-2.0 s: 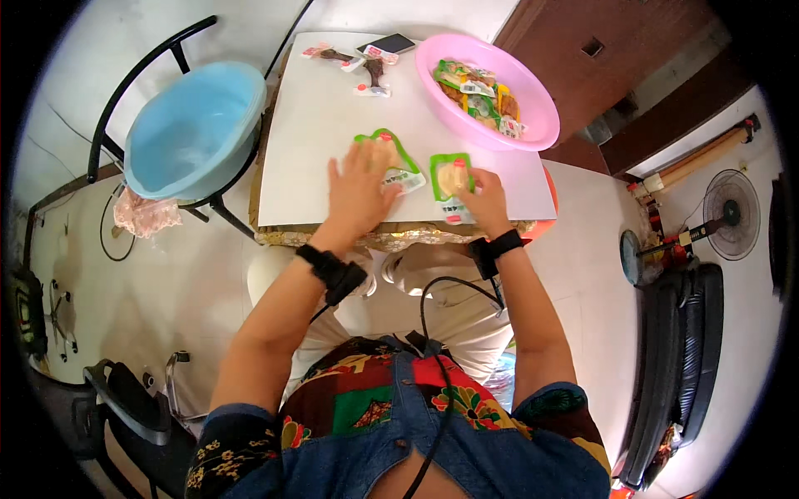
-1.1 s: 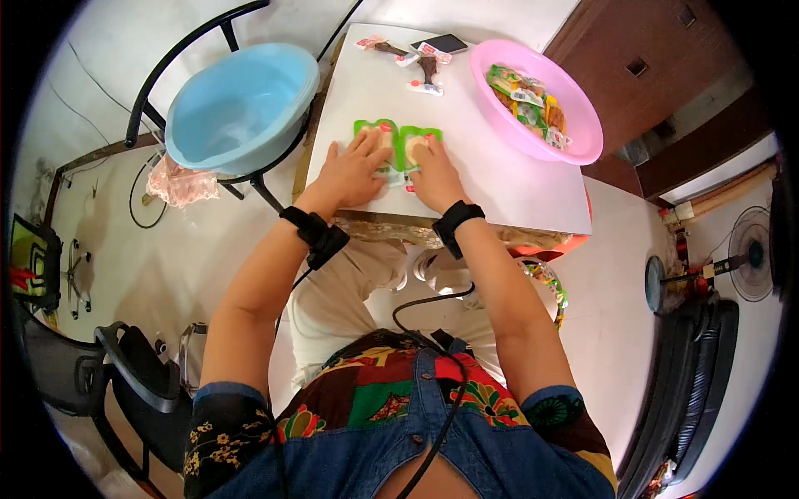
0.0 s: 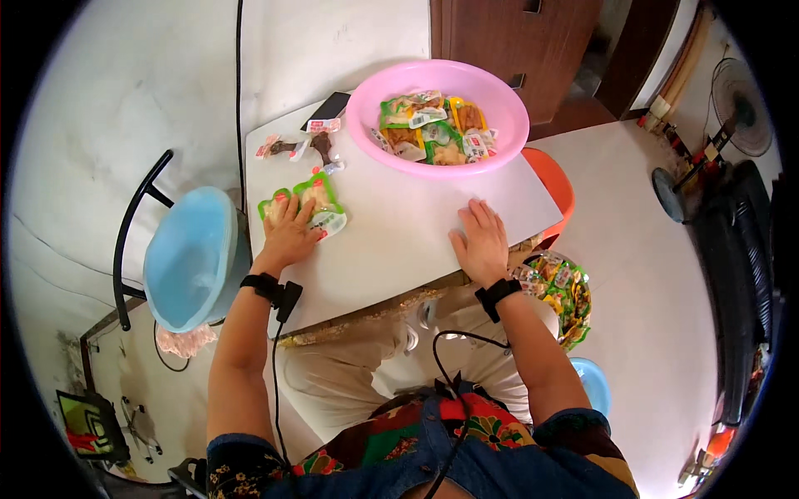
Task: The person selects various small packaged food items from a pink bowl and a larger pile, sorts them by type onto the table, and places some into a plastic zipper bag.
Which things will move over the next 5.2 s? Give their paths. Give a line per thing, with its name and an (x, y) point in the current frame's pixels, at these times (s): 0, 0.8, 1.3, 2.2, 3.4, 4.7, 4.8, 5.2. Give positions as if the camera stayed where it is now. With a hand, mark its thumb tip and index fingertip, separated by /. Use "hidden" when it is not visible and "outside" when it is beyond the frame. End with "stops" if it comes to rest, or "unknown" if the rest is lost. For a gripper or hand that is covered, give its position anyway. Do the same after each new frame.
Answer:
left hand: (320, 233)/(310, 201) (353, 134)/(360, 110) (411, 137)/(417, 131) (400, 106)/(404, 102) (407, 134)/(422, 139) (413, 120)/(439, 114) (421, 118)/(440, 107) (444, 168)/(439, 153)
right hand: (456, 234)/(464, 212) (449, 245)/(455, 221) stops

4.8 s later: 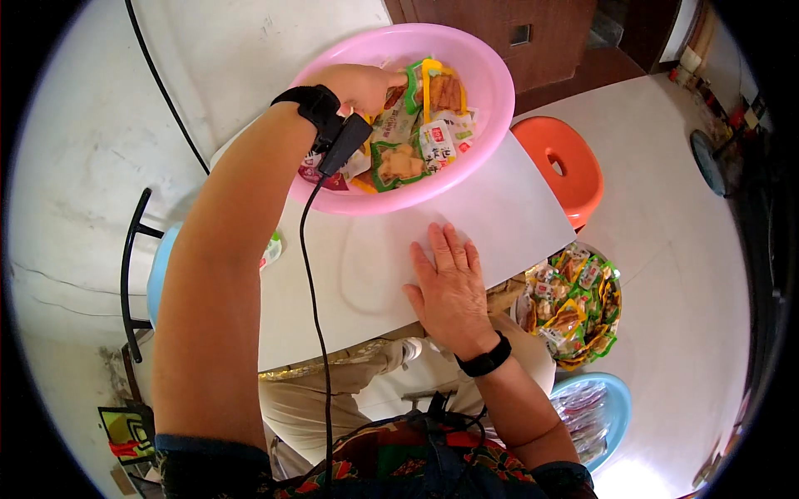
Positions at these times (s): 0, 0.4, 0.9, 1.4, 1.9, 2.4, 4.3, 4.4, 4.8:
yellow-edged snack packet: (444, 96) (444, 96) (444, 96) (439, 100) (387, 110) (355, 104) stops
left hand: (371, 110)/(401, 86) (404, 176)/(401, 152) (331, 100)/(364, 75) (446, 112)/(475, 104) (384, 87)/(403, 69) (456, 126)/(470, 111) (365, 152)/(384, 128) (362, 150)/(379, 127) (372, 140)/(378, 134)
right hand: (410, 286)/(418, 247) (413, 285)/(421, 245) (409, 287)/(416, 248) (412, 286)/(420, 245) (413, 287)/(421, 244) (413, 285)/(420, 245) (398, 275)/(410, 243) (396, 275)/(409, 243) (400, 270)/(410, 241)

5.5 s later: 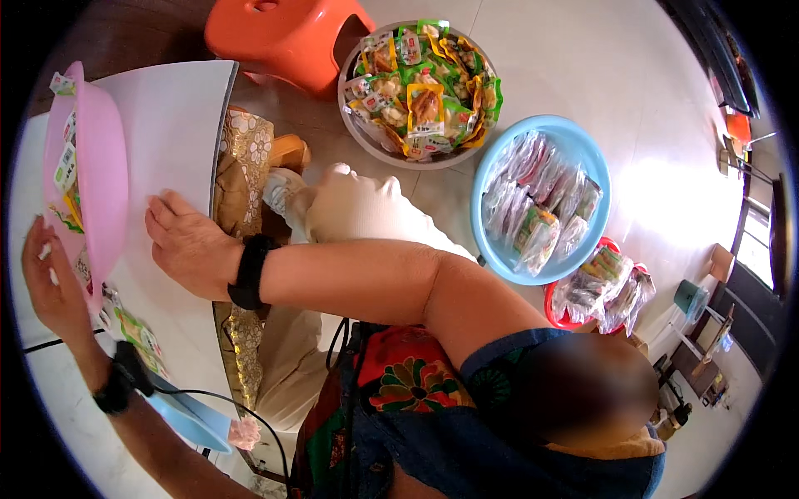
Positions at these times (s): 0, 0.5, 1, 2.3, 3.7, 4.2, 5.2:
pink and white snack packet: hidden hidden hidden hidden (165, 298) (168, 281) (163, 277)
pink and white snack packet: hidden hidden hidden (83, 278) (83, 278) (83, 278) (104, 344)
left hand: (54, 241)/(41, 221) (111, 184)/(141, 155) (189, 150)/(160, 138) (221, 132)/(179, 127) (190, 313)/(191, 292) (98, 322)/(99, 315) (107, 365)/(110, 362)
right hand: (177, 263)/(163, 238) (180, 238)/(176, 230) (424, 68)/(426, 71) (470, 128)/(470, 123) (179, 295)/(150, 263) (196, 289)/(161, 265) (192, 283)/(160, 267)

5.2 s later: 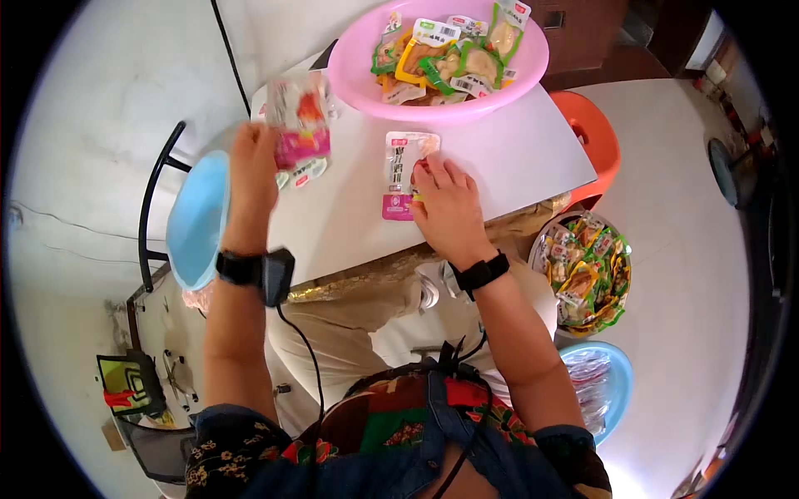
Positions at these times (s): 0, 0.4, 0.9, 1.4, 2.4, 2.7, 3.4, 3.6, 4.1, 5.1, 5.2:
pink and white snack packet: (409, 176) (404, 181) (396, 199) (337, 238) (292, 240) stops
pink and white snack packet: (300, 120) (360, 193) (353, 193) (299, 239) (267, 244) (258, 239) stops
clear plastic zipper bag: hidden hidden hidden hidden (198, 254) (213, 240) (190, 210) (160, 230) (225, 323) (307, 394) (308, 392)
left hand: (272, 126)/(276, 129) (335, 211)/(332, 201) (421, 202)/(403, 156) (353, 242)/(338, 200) (287, 235)/(278, 207) (207, 227)/(211, 222) (182, 222)/(178, 216) (164, 239)/(159, 225) (251, 310)/(239, 277) (270, 318)/(285, 316) (259, 319)/(279, 315)
right hand: (417, 205)/(420, 170) (423, 208)/(414, 177) (418, 209)/(403, 178) (456, 108)/(470, 88) (387, 177)/(386, 168) (385, 190)/(382, 177) (384, 195)/(385, 180) (380, 189)/(383, 175) (268, 335)/(254, 263) (332, 329)/(338, 330) (352, 317)/(355, 318)

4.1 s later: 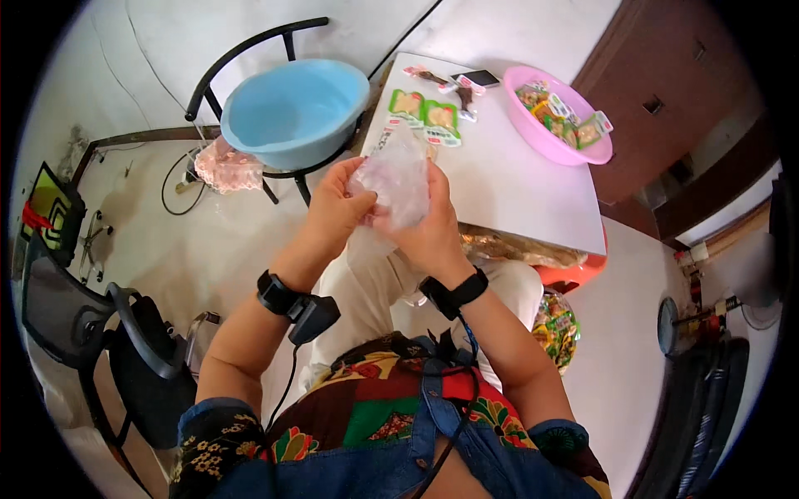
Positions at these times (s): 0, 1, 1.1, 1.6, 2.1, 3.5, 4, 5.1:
clear plastic zipper bag: (395, 178) (414, 290) (413, 289) (491, 280) (494, 274) (452, 276) (442, 277) (437, 281)
left hand: (373, 194)/(367, 162) (376, 213)/(387, 222) (369, 207)/(386, 216) (455, 198)/(461, 210) (460, 185)/(469, 200) (409, 201)/(403, 197) (459, 189)/(453, 197) (380, 237)/(379, 251)
right hand: (376, 224)/(424, 160) (446, 249)/(434, 257) (461, 250)/(446, 256) (523, 235)/(505, 233) (527, 260)/(507, 253) (496, 290)/(492, 290) (493, 288)/(490, 283) (488, 295)/(485, 296)

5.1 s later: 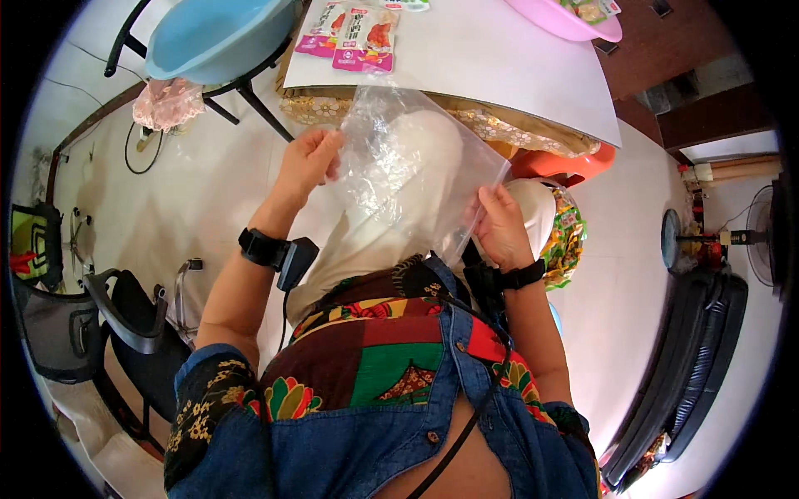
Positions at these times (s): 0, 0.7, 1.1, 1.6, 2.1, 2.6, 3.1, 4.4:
clear plastic zipper bag: (412, 175) (407, 172) (396, 160) (385, 166) (383, 167) (376, 166) (371, 156) (315, 79)
left hand: (336, 129)/(339, 147) (309, 133)/(307, 132) (428, 197)/(429, 182) (431, 212)/(433, 180) (430, 215)/(435, 193) (429, 205)/(424, 181) (391, 177)/(397, 166) (221, 67)/(230, 47)
right hand: (483, 188)/(479, 190) (462, 211)/(459, 216) (460, 201)/(450, 207) (445, 186)/(438, 198) (446, 188)/(438, 196) (439, 190)/(427, 203) (433, 184)/(428, 196) (423, 42)/(418, 33)

